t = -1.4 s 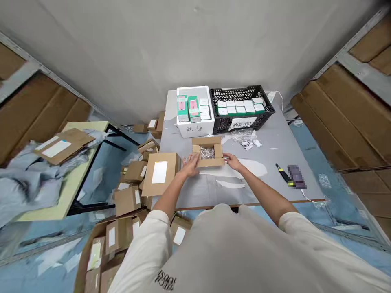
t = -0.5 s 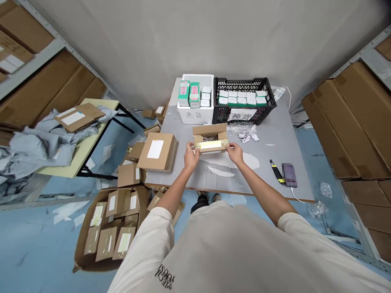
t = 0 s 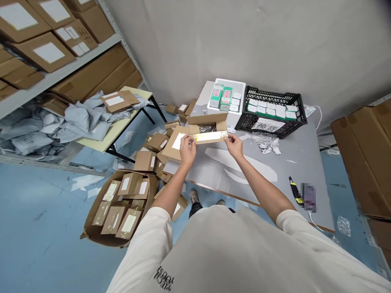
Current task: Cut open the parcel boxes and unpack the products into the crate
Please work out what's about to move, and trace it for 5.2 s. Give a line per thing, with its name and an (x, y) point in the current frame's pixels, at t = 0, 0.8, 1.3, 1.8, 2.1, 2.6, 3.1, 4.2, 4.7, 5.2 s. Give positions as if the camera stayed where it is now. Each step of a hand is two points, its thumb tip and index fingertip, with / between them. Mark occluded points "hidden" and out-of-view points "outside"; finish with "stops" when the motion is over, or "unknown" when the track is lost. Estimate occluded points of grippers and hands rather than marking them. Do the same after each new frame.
small open cardboard box: (208, 129) (151, 128) hidden hidden hidden hidden hidden hidden hidden hidden
taped cardboard parcel with white label: (177, 144) (177, 144) (181, 145) (210, 145) (234, 156) (252, 163) (252, 163) (254, 156) stops
left hand: (194, 142)/(194, 140) (150, 142)/(150, 138) (167, 146)/(166, 144) (196, 141)/(194, 136) (221, 149)/(220, 143) (239, 159)/(239, 150) (239, 160)/(236, 152) (240, 149)/(235, 146) (237, 155)/(233, 146) (240, 155)/(237, 138)
right hand: (225, 137)/(226, 136) (172, 129)/(173, 123) (190, 134)/(192, 130) (228, 143)/(229, 139) (252, 156)/(253, 152) (273, 168)/(273, 163) (271, 165)/(271, 161) (277, 159)/(276, 161) (270, 164)/(275, 159) (272, 165)/(280, 154)

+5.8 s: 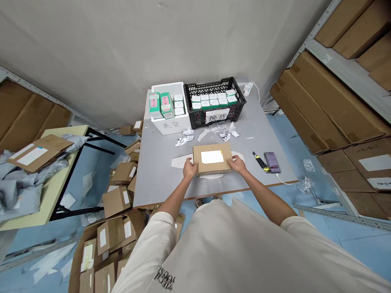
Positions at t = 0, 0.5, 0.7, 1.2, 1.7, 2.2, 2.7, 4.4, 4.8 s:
taped cardboard parcel with white label: (213, 158) (213, 158) (213, 158) (214, 153) (215, 152) (199, 150) (191, 150) (184, 151) (179, 155)
left hand: (197, 162)/(192, 159) (200, 163)/(192, 148) (199, 156)/(190, 146) (198, 155)/(193, 152) (207, 159)/(211, 152) (212, 152)/(207, 144) (190, 153)/(188, 144) (182, 157)/(179, 147) (170, 160)/(167, 151)
right hand: (228, 159)/(232, 159) (227, 160)/(230, 146) (226, 155)/(233, 143) (231, 151)/(234, 151) (231, 154)/(233, 152) (213, 147)/(213, 143) (206, 149)/(211, 145) (200, 152)/(200, 151) (199, 154)/(200, 153)

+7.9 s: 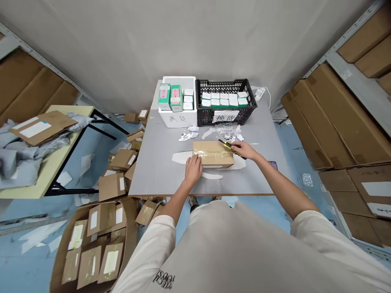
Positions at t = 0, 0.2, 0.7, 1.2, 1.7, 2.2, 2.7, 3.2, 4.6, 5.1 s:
black and yellow utility knife: (227, 145) (211, 149) (203, 150) (201, 151) (201, 150) (201, 152) (201, 151) (207, 151) (247, 151) (245, 152)
left hand: (200, 164)/(203, 157) (200, 166)/(202, 158) (198, 168)/(201, 158) (198, 169)/(199, 159) (196, 167)/(200, 159) (195, 166)/(200, 159) (195, 166)/(200, 158) (195, 166)/(200, 159) (210, 164)/(212, 156) (223, 164)/(222, 154)
right hand: (231, 147)/(229, 148) (216, 149)/(214, 151) (206, 153)/(203, 150) (205, 151)/(203, 150) (206, 151)/(205, 151) (207, 153)/(205, 152) (207, 153)/(206, 152) (213, 153)/(211, 153) (252, 153)/(250, 152) (249, 154)/(248, 153)

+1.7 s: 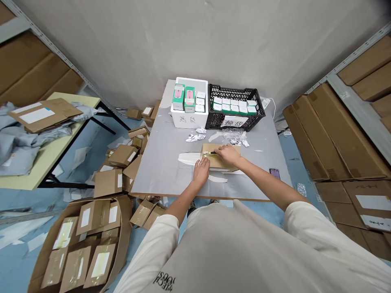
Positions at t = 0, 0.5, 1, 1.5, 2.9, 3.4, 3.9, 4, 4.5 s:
black and yellow utility knife: (213, 152) (213, 154) (213, 153) (219, 154) (257, 157) (256, 158) (251, 155) (251, 154) (246, 154)
left hand: (206, 168)/(211, 161) (206, 167)/(211, 161) (206, 167)/(211, 160) (206, 168)/(211, 160) (221, 166)/(223, 159) (233, 168)/(232, 158) stops
right hand: (219, 154)/(217, 154) (220, 156)/(217, 154) (220, 155)/(217, 155) (225, 156)/(222, 155) (261, 160)/(259, 158) (258, 160)/(256, 159) (255, 156)/(253, 156) (255, 155)/(252, 155) (250, 154)/(248, 154)

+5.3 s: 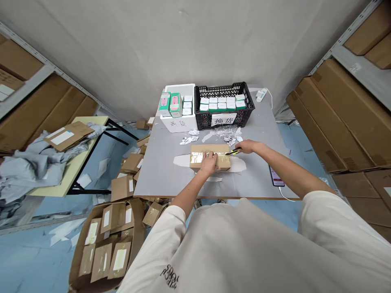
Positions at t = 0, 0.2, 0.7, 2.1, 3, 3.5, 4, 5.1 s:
black and yellow utility knife: (234, 151) (233, 152) (240, 157) (245, 160) (240, 158) (242, 160) (237, 158) (245, 157)
left hand: (219, 169)/(218, 157) (219, 169)/(218, 157) (219, 169)/(218, 157) (223, 167)/(223, 155) (227, 167)/(228, 156) (228, 167)/(228, 156) (228, 168)/(229, 156) (226, 160)/(229, 148)
right hand: (239, 152)/(237, 153) (239, 153)/(238, 154) (238, 161)/(242, 162) (245, 162)/(248, 165) (241, 160)/(242, 162) (240, 162)/(244, 165) (239, 161)/(242, 164) (245, 159)/(246, 162)

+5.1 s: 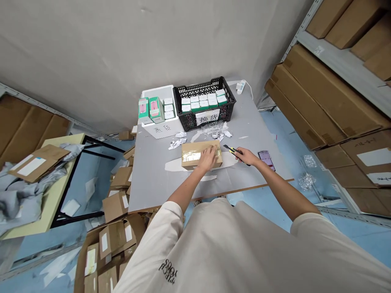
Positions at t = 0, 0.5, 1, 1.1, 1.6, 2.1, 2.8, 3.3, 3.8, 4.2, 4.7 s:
taped cardboard parcel with white label: (202, 154) (201, 154) (201, 154) (201, 154) (201, 153) (201, 154) (197, 156) (193, 159) (193, 158) (191, 157) (185, 164)
black and yellow utility knife: (233, 151) (228, 154) (228, 154) (228, 154) (227, 152) (226, 145) (208, 145) (202, 156) (209, 153) (215, 150) (210, 159)
left hand: (215, 157)/(217, 145) (210, 154)/(211, 142) (211, 150)/(210, 142) (211, 150)/(210, 142) (211, 150)/(210, 142) (210, 156)/(207, 146) (189, 165)/(188, 160) (185, 159)/(187, 153) (207, 162)/(196, 150) (199, 172)/(202, 154) (199, 174)/(199, 160)
right hand: (234, 153)/(236, 156) (231, 158)/(227, 153) (230, 157)/(227, 153) (230, 157)/(227, 153) (230, 154)/(227, 149) (228, 148)/(227, 144) (208, 148)/(209, 147) (205, 158)/(205, 157) unknown

